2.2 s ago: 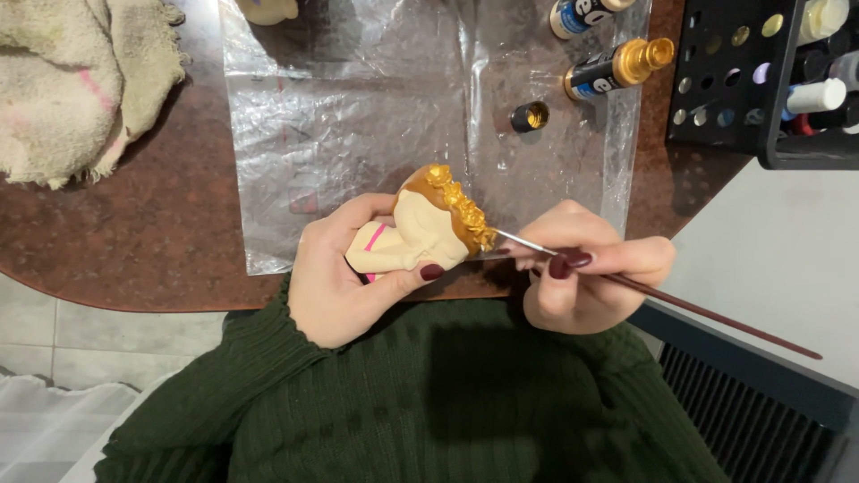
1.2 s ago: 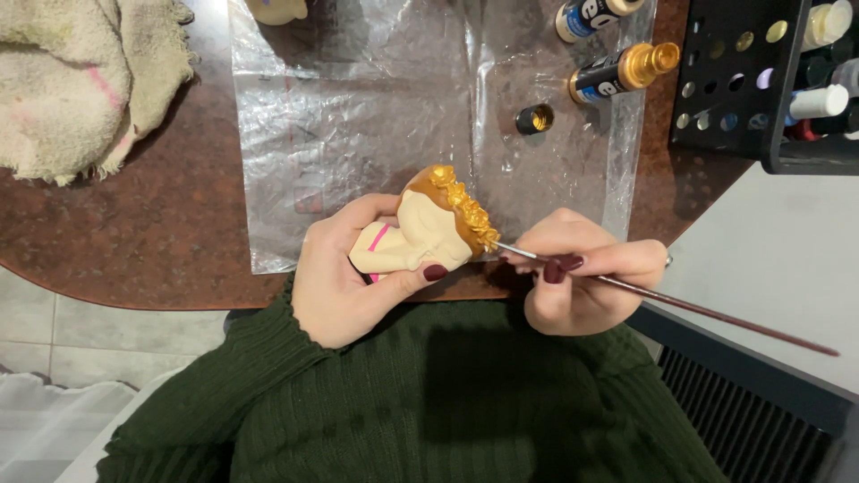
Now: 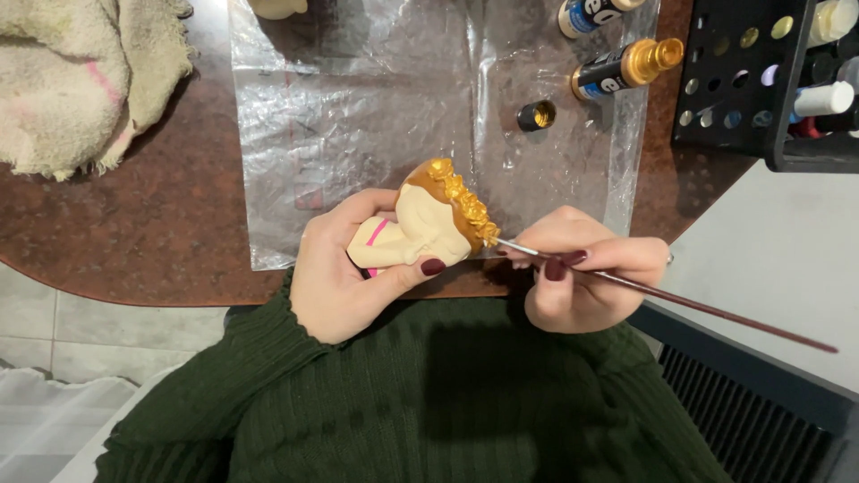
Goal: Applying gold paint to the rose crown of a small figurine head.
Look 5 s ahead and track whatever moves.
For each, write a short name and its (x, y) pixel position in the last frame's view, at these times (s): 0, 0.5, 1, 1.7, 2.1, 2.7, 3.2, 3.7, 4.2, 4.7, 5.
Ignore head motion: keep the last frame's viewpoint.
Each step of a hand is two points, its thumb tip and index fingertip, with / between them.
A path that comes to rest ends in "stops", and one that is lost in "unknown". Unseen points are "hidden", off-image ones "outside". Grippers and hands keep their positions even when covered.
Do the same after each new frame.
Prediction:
girl figurine pot with gold rose crown and pink dress: (425, 223) (424, 226) (425, 226) (425, 224) (425, 222) (404, 204) (379, 190) (379, 181) (390, 193) (474, 253) (521, 257)
thin paintbrush with dark red handle: (660, 293) (804, 284) outside (791, 119) (809, 147) (652, 292) (446, 267) (436, 249) (615, 236) (590, 264) (655, 314)
left hand: (435, 266)/(421, 208) (428, 271)/(418, 215) (427, 268)/(419, 220) (430, 268)/(423, 218) (433, 269)/(423, 216) (411, 241)/(410, 218) (386, 218)/(388, 199) (382, 209)/(386, 187) (388, 226)/(396, 187) (421, 325)/(461, 204) (422, 333)/(445, 182)
right hand: (562, 262)/(603, 254) (734, 225)/(754, 208) (775, 43)/(762, 52) (721, 48)/(723, 51) (754, 62)/(747, 60) (593, 246)/(601, 222) (742, 141)/(720, 125) (438, 272)/(438, 265) (579, 208)/(579, 158) (540, 366)/(489, 111) (544, 355)/(562, 135)

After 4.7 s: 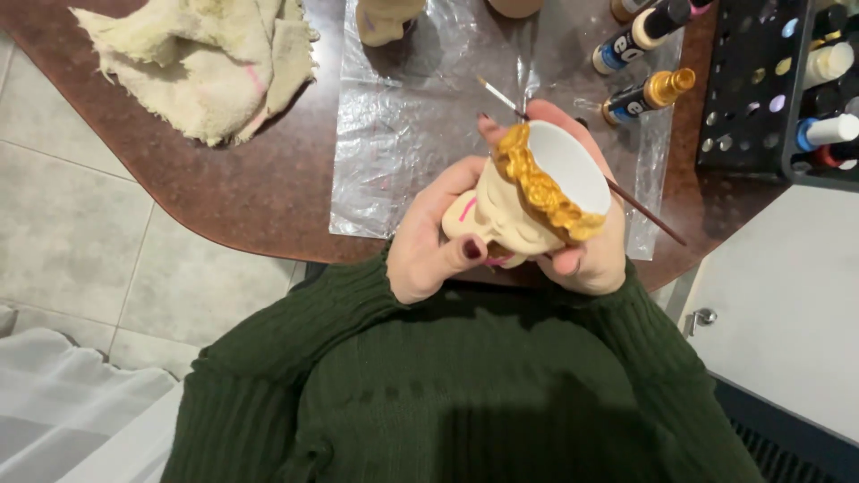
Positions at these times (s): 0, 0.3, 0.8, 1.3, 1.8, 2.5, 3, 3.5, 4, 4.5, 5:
girl figurine pot with gold rose crown and pink dress: (521, 204) (558, 215) (720, 206) (731, 239) (730, 243) (718, 237) (710, 233) (711, 232) (690, 204) (607, 213) (587, 226)
thin paintbrush with dark red handle: (612, 185) (667, 238) hidden hidden hidden hidden hidden (762, 136) (789, 255) (718, 194) (679, 171)
frayed cream cloth rag: (208, 62) (208, 62) (221, 60) (432, 252) (428, 244) (447, 245) (476, 225) (439, 246) (420, 144) (392, 152) (392, 152)
left hand: (476, 248)/(510, 181) (475, 262)/(499, 160) (177, 108)/(165, 82) (491, 317)/(504, 298) (471, 304)/(474, 286) (421, 258)/(438, 236) (422, 238)/(442, 228) (449, 291)/(477, 271) (421, 190)/(432, 146) (557, 243)/(488, 138) (532, 318)/(538, 180)
right hand: (572, 272)/(537, 105) (575, 288)/(594, 126) (747, 260)/(763, 171) (770, 301)/(775, 195) (763, 304)/(770, 201) unknown

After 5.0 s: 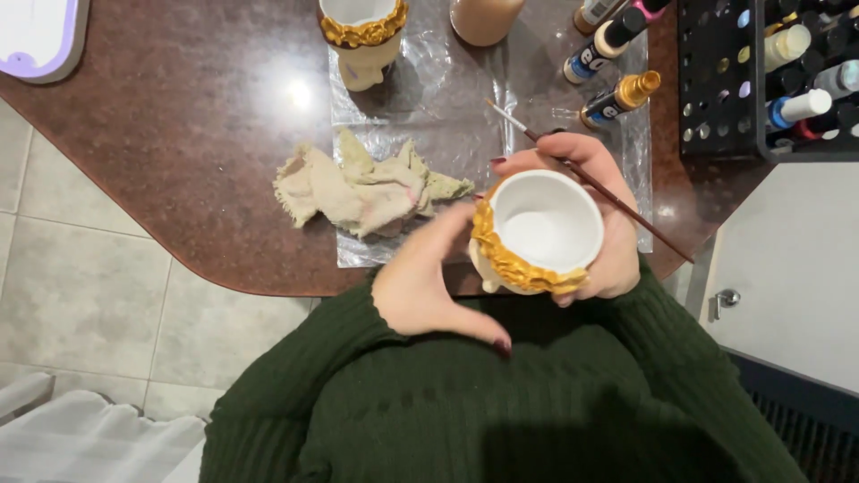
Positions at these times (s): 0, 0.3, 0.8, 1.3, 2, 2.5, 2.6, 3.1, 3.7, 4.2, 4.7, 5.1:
girl figurine pot with gold rose crown and pink dress: (533, 237) (509, 231) (501, 231) (501, 238) (485, 231) (490, 237) (494, 241) (480, 227) (479, 238) stops
thin paintbrush with dark red handle: (591, 181) (574, 181) (574, 172) outside (755, 164) (776, 165) (754, 183) (628, 271) (602, 268) (593, 270) (584, 269) (583, 269)
left hand: (503, 327)/(493, 200) (508, 291)/(510, 215) (470, 261)/(499, 202) (476, 243)/(525, 237) (472, 234)/(509, 235) (475, 245)/(510, 236) (481, 250)/(512, 235) (471, 240)/(495, 219) (471, 243)/(511, 217) (472, 248)/(503, 218) stops
right hand: (557, 307)/(544, 140) (533, 281)/(529, 137) (541, 255)/(526, 118) (807, 97)/(791, 87) (711, 109)/(716, 112) (761, 166)/(760, 157) (718, 183)/(729, 173) (568, 235)/(586, 224) (543, 233)/(573, 231) (538, 232)/(563, 229) (530, 232)/(553, 229) (533, 229)/(555, 231)

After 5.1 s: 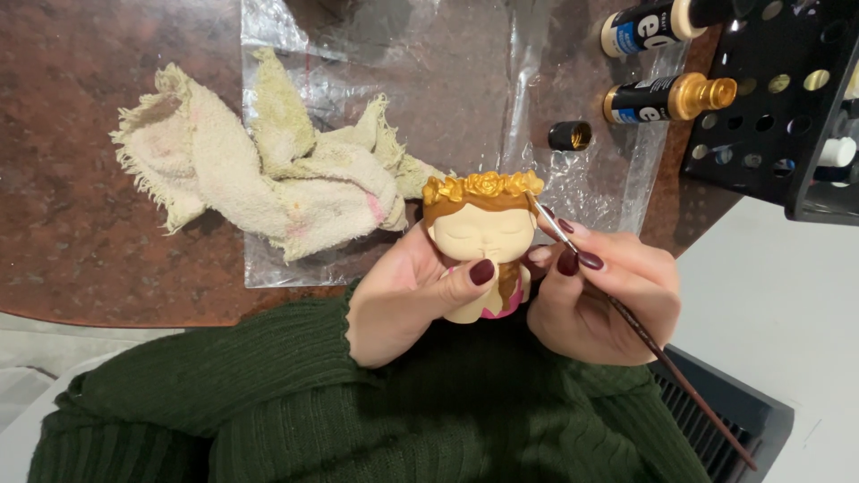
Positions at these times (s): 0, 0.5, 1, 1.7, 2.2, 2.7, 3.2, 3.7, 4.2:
girl figurine pot with gold rose crown and pink dress: (482, 241) (482, 242) (481, 249) (494, 252) stops
thin paintbrush with dark red handle: (642, 331) (643, 331) (825, 220) outside (619, 180) (677, 217) (677, 194) (772, 234) (726, 327)
small black bottle cap with gold paint inside: (570, 136) (570, 136) (570, 136) (570, 136) (566, 149) (553, 159) stops
left hand: (484, 269)/(510, 205) (486, 269)/(511, 208) (488, 275)/(507, 219) (500, 278)/(515, 221) (507, 278)/(518, 233) (504, 272)/(512, 233) (506, 271)/(515, 232) (506, 273)/(519, 228) (511, 280)/(516, 215)
right hand: (575, 248)/(605, 258) (572, 250)/(601, 256) (801, 216)/(816, 214) (816, 170)/(812, 164) (572, 166)/(631, 132) (618, 188)/(638, 166) (600, 164)/(604, 160) (678, 199)/(668, 193) (634, 277)/(664, 263)

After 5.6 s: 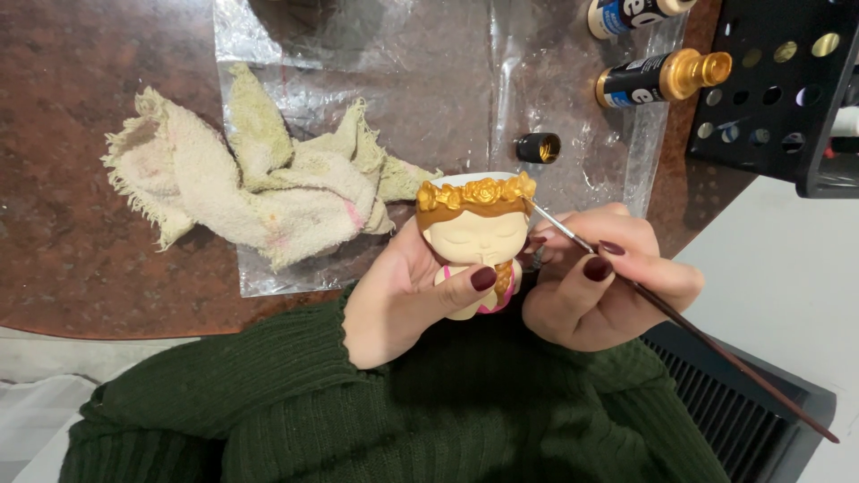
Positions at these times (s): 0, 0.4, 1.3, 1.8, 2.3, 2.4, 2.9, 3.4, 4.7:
girl figurine pot with gold rose crown and pink dress: (475, 243) (475, 244) (473, 244) (485, 254) (486, 257) (487, 256) (480, 249) stops
thin paintbrush with dark red handle: (678, 318) (675, 317) (672, 317) (738, 231) (678, 212) (670, 209) (706, 286) (688, 333) (681, 331)
left hand: (486, 273)/(490, 203) (486, 274)/(493, 207) (485, 274)/(493, 209) (490, 293)/(509, 224) (498, 292)/(517, 234) (498, 294)/(518, 234) (502, 280)/(508, 217) stops
right hand: (587, 260)/(623, 249) (586, 257)/(620, 251) (585, 260)/(620, 250) (657, 191)/(668, 181) (581, 159)/(590, 156) (580, 158)/(589, 155) (634, 227)/(654, 214) (588, 257)/(620, 252) (585, 255)/(612, 247)

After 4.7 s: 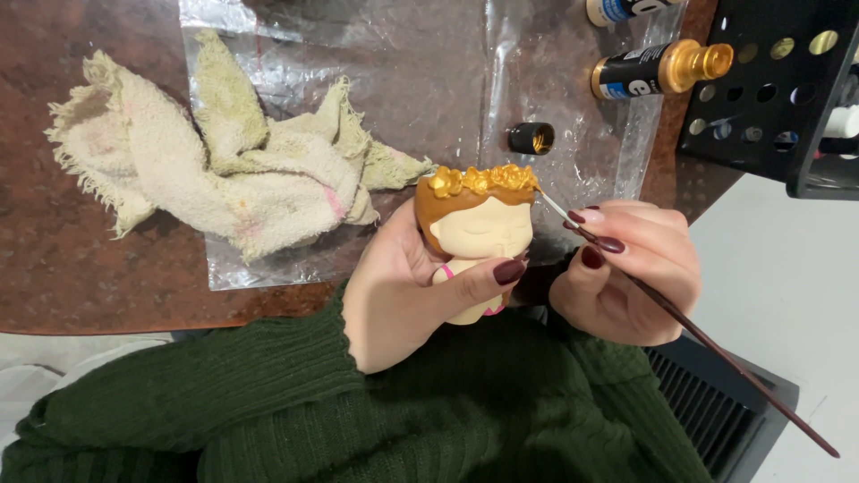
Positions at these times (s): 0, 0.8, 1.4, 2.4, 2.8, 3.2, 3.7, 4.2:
thin paintbrush with dark red handle: (686, 322) (670, 329) (658, 324) (668, 325) (721, 242) (731, 238) (723, 207) (695, 198)
left hand: (506, 272)/(503, 206) (497, 266)/(502, 201) (497, 266)/(505, 202) (497, 263)/(508, 204) (491, 262)/(500, 212) (498, 262)/(507, 208) (492, 260)/(497, 208) (491, 260)/(501, 209)
right hand: (589, 245)/(616, 237) (589, 251)/(614, 247) (581, 245)/(607, 244) (588, 238)/(613, 240) (617, 177)/(635, 173) (611, 162)/(625, 157) (604, 153)/(615, 148) (588, 146)/(595, 143)

